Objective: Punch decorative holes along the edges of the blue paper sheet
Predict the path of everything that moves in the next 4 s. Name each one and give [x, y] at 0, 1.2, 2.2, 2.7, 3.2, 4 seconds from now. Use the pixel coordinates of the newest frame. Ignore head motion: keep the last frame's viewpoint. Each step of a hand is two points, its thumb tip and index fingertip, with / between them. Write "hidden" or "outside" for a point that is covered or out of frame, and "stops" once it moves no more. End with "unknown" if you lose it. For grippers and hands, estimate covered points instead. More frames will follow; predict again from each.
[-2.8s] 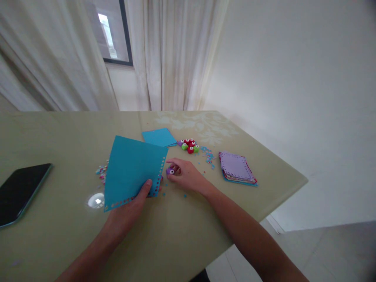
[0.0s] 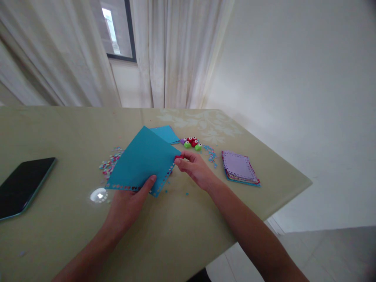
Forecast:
blue paper sheet with punched edges: [144, 161] [142, 162] [143, 160] [135, 157] [136, 156] [141, 159]
red craft punch: [179, 158] [178, 157] [176, 169] stops
green craft punch: [198, 146] [198, 146] [198, 153] [181, 155] [178, 156] [178, 157]
left hand: [154, 174]/[147, 164] [153, 175]/[145, 164] [149, 171]/[147, 170] [147, 170]/[143, 166] [147, 170]/[144, 165] [152, 171]/[148, 165]
right hand: [173, 161]/[177, 163] [177, 155]/[178, 155] [199, 155]/[196, 150] [182, 151]/[183, 153] [180, 153]/[179, 154] [175, 161]/[175, 155]

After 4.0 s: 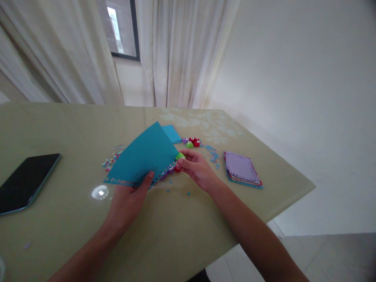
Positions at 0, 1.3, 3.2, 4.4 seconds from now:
blue paper sheet with punched edges: [144, 157] [149, 155] [135, 156] [141, 156]
green craft punch: [180, 157] [187, 160] hidden [187, 158]
green craft punch: [190, 145] [190, 145] [171, 166] [169, 171]
left hand: [154, 170]/[150, 164] [158, 173]/[149, 171] [152, 170]/[150, 171] [152, 172]/[154, 178]
right hand: [177, 161]/[178, 155] [184, 159]/[185, 157] [167, 172]/[167, 164] [161, 177]/[163, 172]

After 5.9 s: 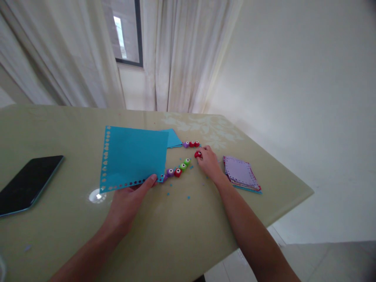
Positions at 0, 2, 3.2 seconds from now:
blue paper sheet with punched edges: [134, 157] [140, 166] [147, 164]
red craft punch: [198, 154] [169, 171] [173, 169]
left hand: [154, 174]/[153, 177] [156, 178]/[154, 170] [153, 187]/[153, 177]
right hand: [199, 156]/[195, 153] [166, 172]/[166, 174] [170, 166]/[171, 166]

